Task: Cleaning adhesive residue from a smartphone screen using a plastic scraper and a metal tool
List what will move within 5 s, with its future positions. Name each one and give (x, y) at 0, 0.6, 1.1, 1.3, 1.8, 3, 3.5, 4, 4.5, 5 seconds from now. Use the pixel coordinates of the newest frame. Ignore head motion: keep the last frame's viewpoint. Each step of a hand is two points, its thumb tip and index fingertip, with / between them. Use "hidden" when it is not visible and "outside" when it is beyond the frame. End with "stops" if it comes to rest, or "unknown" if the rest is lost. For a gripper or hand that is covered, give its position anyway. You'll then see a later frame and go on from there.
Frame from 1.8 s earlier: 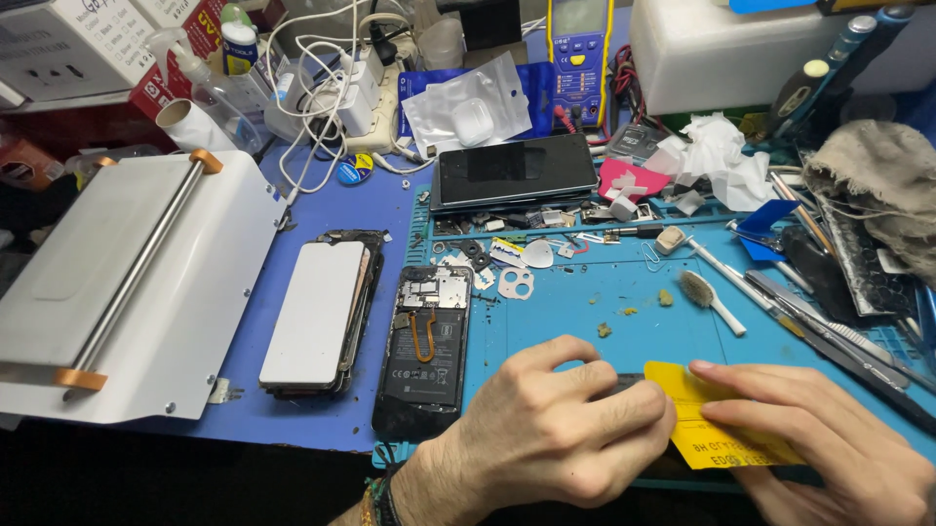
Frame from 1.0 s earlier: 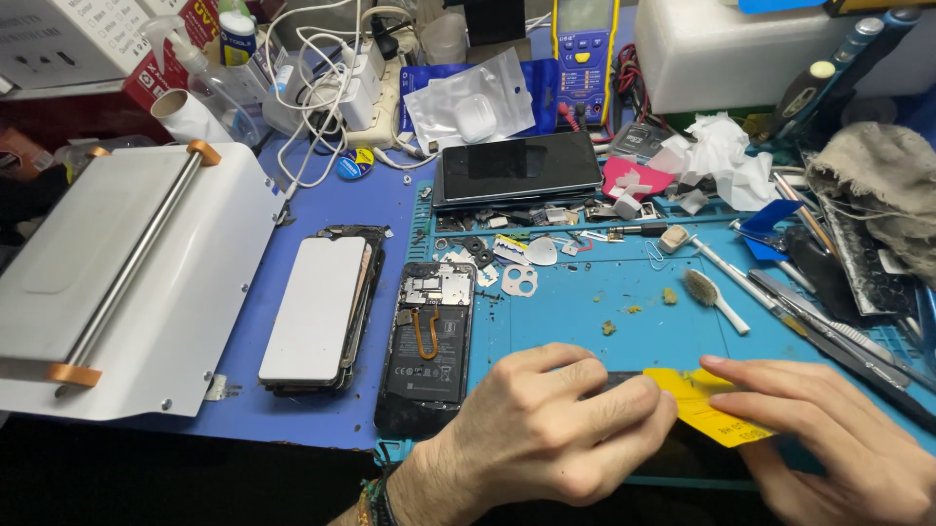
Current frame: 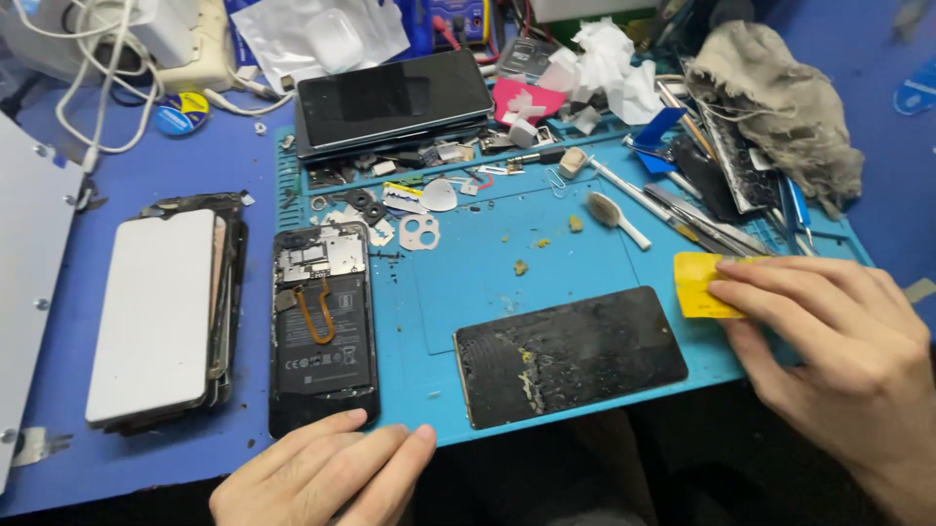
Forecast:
yellow plastic scraper card: (711, 285) (723, 303) (723, 303) (723, 303) (698, 320) (694, 290) stops
double-ended metal spatula tool: hidden hidden hidden (728, 239) (692, 233) (526, 470) (550, 400) (560, 396) (536, 421) (514, 436)
left hand: (405, 450)/(429, 429) (387, 462)/(429, 435) (392, 462)/(431, 440) (396, 466)/(430, 446) (402, 474)/(423, 467) (400, 518)/(421, 495) (389, 475)/(375, 458) (375, 481)/(379, 459) (409, 494)/(396, 466) (390, 478)/(376, 476)
right hand: (731, 297)/(713, 287) (768, 275)/(785, 260) (772, 248)/(762, 237) (729, 238)/(727, 233) (707, 237)/(699, 227) (624, 444)/(616, 418) (665, 365)/(654, 368) (686, 354)/(671, 349) (634, 386)/(625, 371) (635, 404)/(651, 325)

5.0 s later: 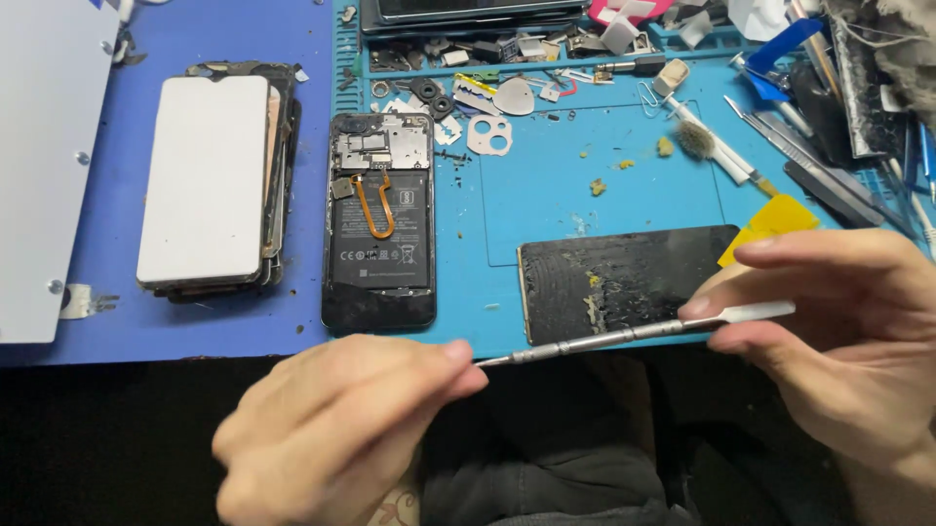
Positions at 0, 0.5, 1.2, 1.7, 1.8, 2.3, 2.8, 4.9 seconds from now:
double-ended metal spatula tool: (597, 342) (613, 350) (690, 403) (771, 282) (779, 285) (781, 263) (749, 273) hidden
left hand: (471, 361)/(459, 356) (450, 400)/(483, 367) (594, 497)/(646, 495) (528, 307)/(536, 294) (527, 305)/(535, 293) (525, 305)/(531, 290) (536, 312)/(536, 309) (524, 307)/(533, 311)
right hand: (722, 331)/(757, 250) (732, 334)/(801, 204) (702, 335)/(674, 302) (728, 281)/(735, 262) (714, 284)/(727, 285) (758, 261)/(745, 256) (724, 275)/(710, 262) unknown

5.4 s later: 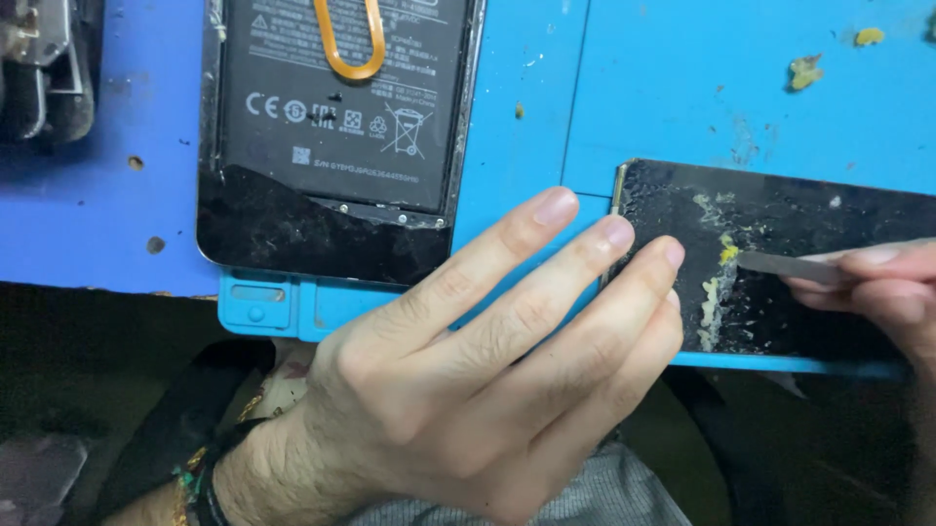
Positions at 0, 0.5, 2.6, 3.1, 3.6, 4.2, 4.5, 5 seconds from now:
double-ended metal spatula tool: hidden (838, 269) hidden hidden (837, 275) (825, 279) stops
left hand: (683, 326)/(669, 312) (683, 335)/(673, 314) (699, 300)/(680, 291) (694, 289)/(680, 291) (693, 331)/(676, 313) (685, 337)/(682, 321) (682, 346)/(684, 322) (678, 359)/(689, 319)

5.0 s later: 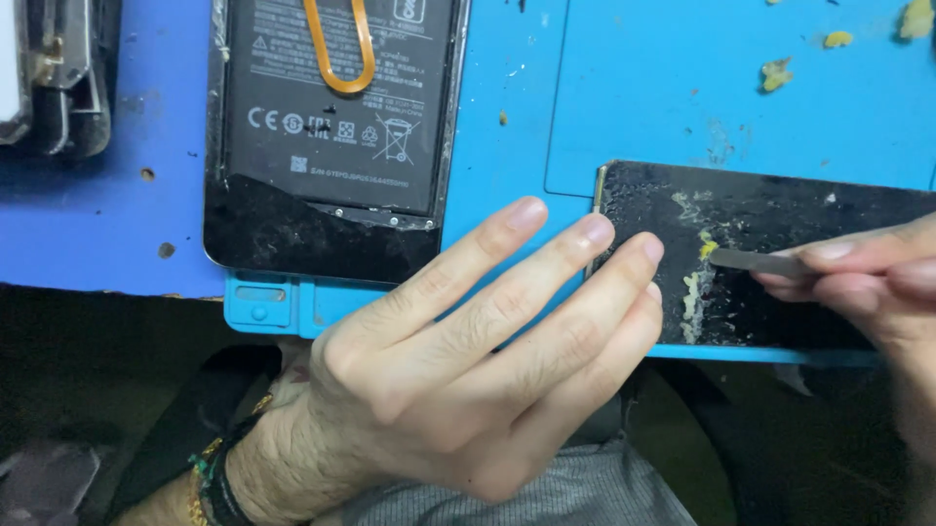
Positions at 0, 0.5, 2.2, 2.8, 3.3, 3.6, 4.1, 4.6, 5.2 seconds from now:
double-ended metal spatula tool: (807, 269) (903, 259) (814, 302) (811, 305) (809, 308) (811, 308) (806, 305) stops
left hand: (643, 331)/(658, 297) (640, 330)/(649, 306) (658, 304)/(655, 291) (653, 309)/(663, 284) (656, 288)/(661, 282) stops
right hand: (847, 276)/(874, 262) (886, 292)/(866, 232) (865, 313)/(821, 290) unknown

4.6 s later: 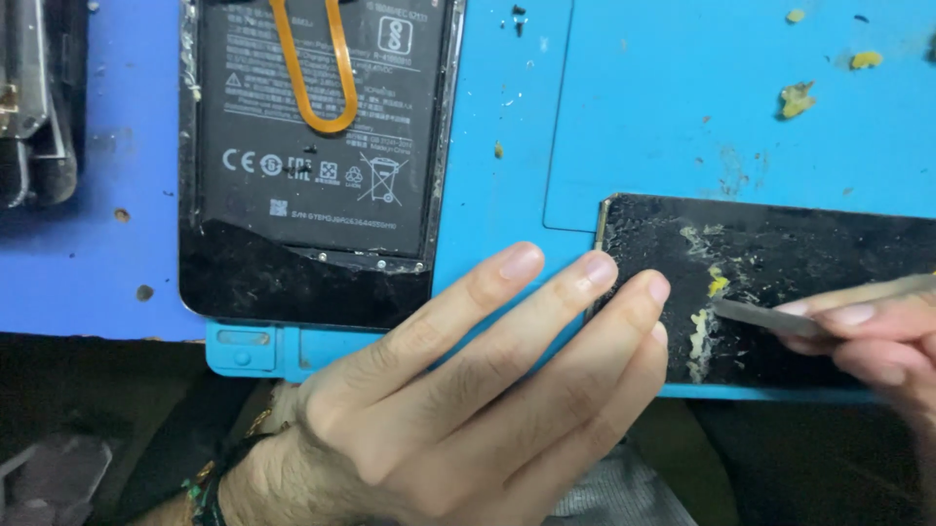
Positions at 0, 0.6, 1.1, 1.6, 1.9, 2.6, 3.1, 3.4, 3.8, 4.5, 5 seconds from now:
double-ended metal spatula tool: (819, 327) (816, 329) (816, 327) (816, 327) (813, 331) (807, 336) (798, 337) (812, 336) (813, 341) (788, 346) (795, 340)
left hand: (664, 347)/(657, 339) (662, 353)/(655, 345) (656, 368)/(654, 351) (642, 389)/(655, 351) (644, 391)/(656, 352) (623, 426)/(660, 354) (635, 398)/(656, 352) (631, 412)/(656, 353) (630, 404)/(655, 354) (639, 403)/(656, 349) (623, 420)/(659, 351)
right hand: (856, 335)/(821, 314) (844, 326)/(813, 318) (862, 323)/(827, 321) (862, 329)/(828, 316) (861, 337)/(867, 348) (849, 334)/(841, 344) (846, 339)/(882, 340) (839, 340)/(824, 347) (858, 334)/(820, 333) (834, 356)/(816, 364) (827, 338)/(804, 348)

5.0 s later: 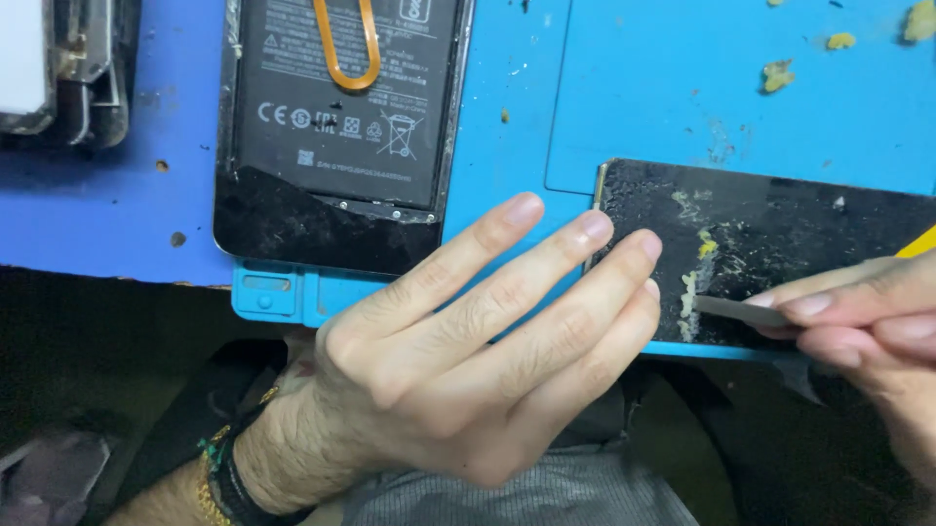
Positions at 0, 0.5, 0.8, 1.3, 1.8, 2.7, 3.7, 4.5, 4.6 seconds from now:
yellow plastic scraper card: (920, 244) (920, 244) (920, 244) (920, 244) (920, 244) (920, 244) (920, 244) outside outside
double-ended metal spatula tool: (787, 317) (792, 319) (788, 321) (796, 326) (791, 330) outside hidden hidden hidden
left hand: (620, 341)/(654, 295) (617, 338)/(645, 295) (619, 342)/(649, 296) (610, 346)/(650, 295) (611, 345)/(646, 300) (678, 331)/(688, 318) outside/(870, 322) unknown
right hand: (816, 314)/(796, 326) (850, 323)/(865, 317) (830, 314)/(811, 328) (831, 323)/(838, 330) (829, 327)/(814, 326) outside outside outside outside

